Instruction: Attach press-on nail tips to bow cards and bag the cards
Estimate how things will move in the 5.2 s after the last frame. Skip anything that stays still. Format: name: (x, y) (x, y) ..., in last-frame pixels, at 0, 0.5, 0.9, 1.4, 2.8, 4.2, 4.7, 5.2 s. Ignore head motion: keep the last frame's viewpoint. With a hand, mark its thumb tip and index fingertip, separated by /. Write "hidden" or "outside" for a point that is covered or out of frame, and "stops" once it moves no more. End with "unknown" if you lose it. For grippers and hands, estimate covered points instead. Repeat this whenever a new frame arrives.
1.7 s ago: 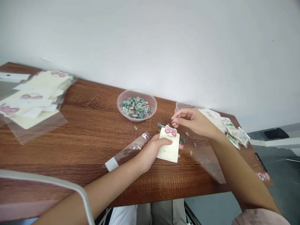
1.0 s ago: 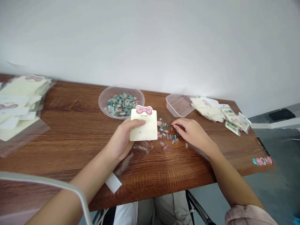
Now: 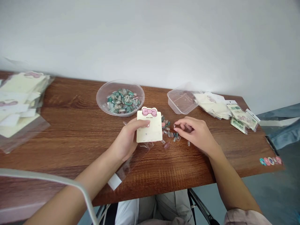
cream card with pink bow: (150, 126) (156, 132) (158, 134) (158, 134) (159, 134) (155, 135) stops
pink nail tip with dark red pattern: (175, 126) (166, 134) (163, 134) (162, 134) hidden hidden hidden hidden
left hand: (153, 123)/(160, 116) (159, 127)/(159, 127) (157, 125)/(156, 132) (158, 125)/(160, 134) (165, 133)/(168, 131) (165, 136)/(165, 132) stops
right hand: (176, 128)/(175, 127) (167, 135)/(165, 135) (166, 135)/(163, 136) (164, 135)/(161, 135) (170, 138)/(173, 132) (145, 107)/(143, 108) (127, 105)/(124, 108) (125, 107)/(124, 108)

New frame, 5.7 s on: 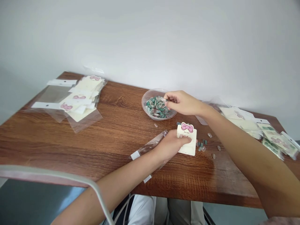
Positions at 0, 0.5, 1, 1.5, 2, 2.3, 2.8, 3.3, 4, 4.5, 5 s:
cream card with pink bow: (187, 139) (186, 139) (186, 138) (188, 141) (192, 146) (193, 147) (193, 146) (192, 146) (192, 145) (192, 145) (187, 139)
small translucent nail tip: (165, 101) (164, 105) (175, 108) (189, 119) hidden hidden hidden hidden hidden hidden hidden
left hand: (195, 141)/(197, 139) (194, 141)/(196, 138) (194, 139)/(196, 137) (195, 143)/(196, 141) (198, 149)/(199, 149) (198, 151)/(198, 150) (197, 151)/(198, 148) (197, 150)/(199, 148) (196, 149)/(196, 147) (196, 149)/(199, 147) (196, 141)/(194, 139)
right hand: (167, 105)/(167, 107) (168, 107)/(163, 109) (177, 107)/(173, 109) (191, 116)/(191, 117) (183, 117)/(181, 117) (171, 112)/(168, 115) (172, 119)/(170, 120) (171, 115)/(167, 118) (168, 119)/(168, 120) (170, 114)/(169, 117) (210, 131)/(210, 129)

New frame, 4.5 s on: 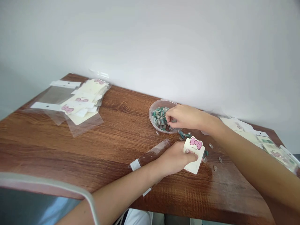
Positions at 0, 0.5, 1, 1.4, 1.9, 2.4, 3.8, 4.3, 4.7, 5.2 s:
cream card with pink bow: (194, 156) (189, 149) (186, 143) (186, 143) (185, 143) (183, 138) (175, 129) (174, 129) (178, 130) (179, 131)
pink nail tip with dark red pattern: hidden hidden (187, 142) (188, 144) (186, 143) (184, 139) (176, 129) (175, 129) (178, 130) (180, 130)
pale pink nail tip: hidden (210, 141) (207, 143) (204, 144) (202, 146) (208, 142) (202, 145) (202, 143) (201, 137) (203, 141)
left hand: (198, 161)/(201, 158) (198, 152)/(196, 149) (197, 141)/(192, 138) (197, 142)/(193, 136) (194, 140)/(191, 137) (192, 136)/(189, 134) (186, 125)/(181, 118) (184, 125)/(180, 116) (187, 126)/(184, 123) (188, 127)/(186, 125)
right hand: (172, 122)/(170, 124) (212, 143)/(212, 140) (204, 143)/(197, 142) (204, 147)/(199, 143) (205, 147)/(204, 148) (210, 147)/(210, 150) (206, 149)/(201, 146) (205, 145)/(201, 145) (204, 139)/(200, 138) (205, 143)/(202, 143)

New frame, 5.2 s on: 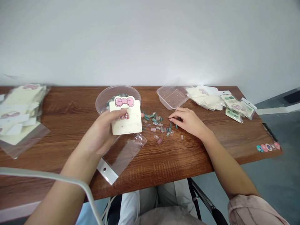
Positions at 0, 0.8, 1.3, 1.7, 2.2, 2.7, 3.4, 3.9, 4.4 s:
cream card with pink bow: (126, 116) (128, 118) (132, 120) (138, 123) (143, 125) (152, 132) (153, 133) (153, 134) (153, 136)
pink nail tip with dark red pattern: (127, 116) (129, 117) (133, 120) (139, 122) (146, 127) (153, 132) (155, 132) hidden hidden
pale pink nail tip: (169, 117) (170, 119) (166, 117) (169, 115) (168, 119) (158, 131) (157, 132) (156, 132) hidden
left hand: (131, 110)/(137, 108) (134, 110)/(138, 110) (136, 114)/(141, 111) (141, 119)/(145, 113) (150, 122)/(149, 114) (152, 127)/(156, 121) (154, 128)/(158, 121) (162, 133)/(161, 127) (161, 135)/(159, 131)
right hand: (171, 119)/(169, 120) (170, 121)/(174, 123) (170, 119)/(166, 118) (170, 119)/(169, 117) (169, 121)/(168, 121) (159, 134)/(159, 133) (157, 133)/(158, 132) (158, 135)/(158, 133) (163, 139)/(161, 133)

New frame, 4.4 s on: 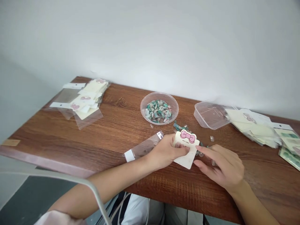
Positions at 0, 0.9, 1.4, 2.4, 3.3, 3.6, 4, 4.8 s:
cream card with pink bow: (186, 149) (184, 150) (186, 150) (186, 151) (186, 150) (185, 148) (179, 138) (179, 138)
pale pink nail tip: hidden hidden hidden hidden hidden (172, 103) (227, 155) (228, 162)
left hand: (197, 153)/(192, 147) (191, 154)/(190, 148) (191, 154)/(189, 149) (191, 154)/(191, 150) (190, 154)/(191, 149) (190, 151)/(190, 146) (191, 140)/(187, 134) (190, 140)/(187, 133)
right hand: (196, 157)/(195, 150) (169, 104)/(171, 108) (170, 108)/(171, 111) (160, 105)/(158, 106) (164, 107)/(165, 107) (170, 103)/(175, 107) (229, 154)/(230, 158) (232, 165)/(232, 170)

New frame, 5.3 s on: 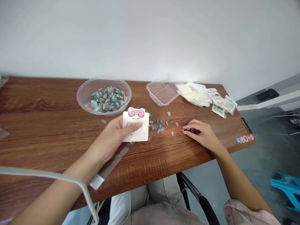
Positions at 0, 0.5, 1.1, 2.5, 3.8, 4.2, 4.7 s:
cream card with pink bow: (135, 126) (136, 126) (137, 127) (141, 131) (135, 129) (123, 118) (121, 117)
pale pink nail tip: hidden hidden hidden (146, 130) hidden hidden (126, 113)
pale pink nail tip: (183, 130) (184, 129) (184, 129) (149, 129) (147, 127) (133, 114) (130, 111)
left hand: (145, 123)/(144, 121) (146, 124)/(146, 120) (146, 124)/(146, 121) (148, 126)/(149, 124) (146, 127)/(144, 121) (134, 113)/(132, 109) (111, 103)/(119, 99)
right hand: (185, 131)/(182, 130) (185, 130)/(182, 128) (187, 131)/(183, 129) (150, 132)/(149, 129) (150, 148)/(142, 131) (156, 132)/(153, 128) (152, 127)/(152, 127)

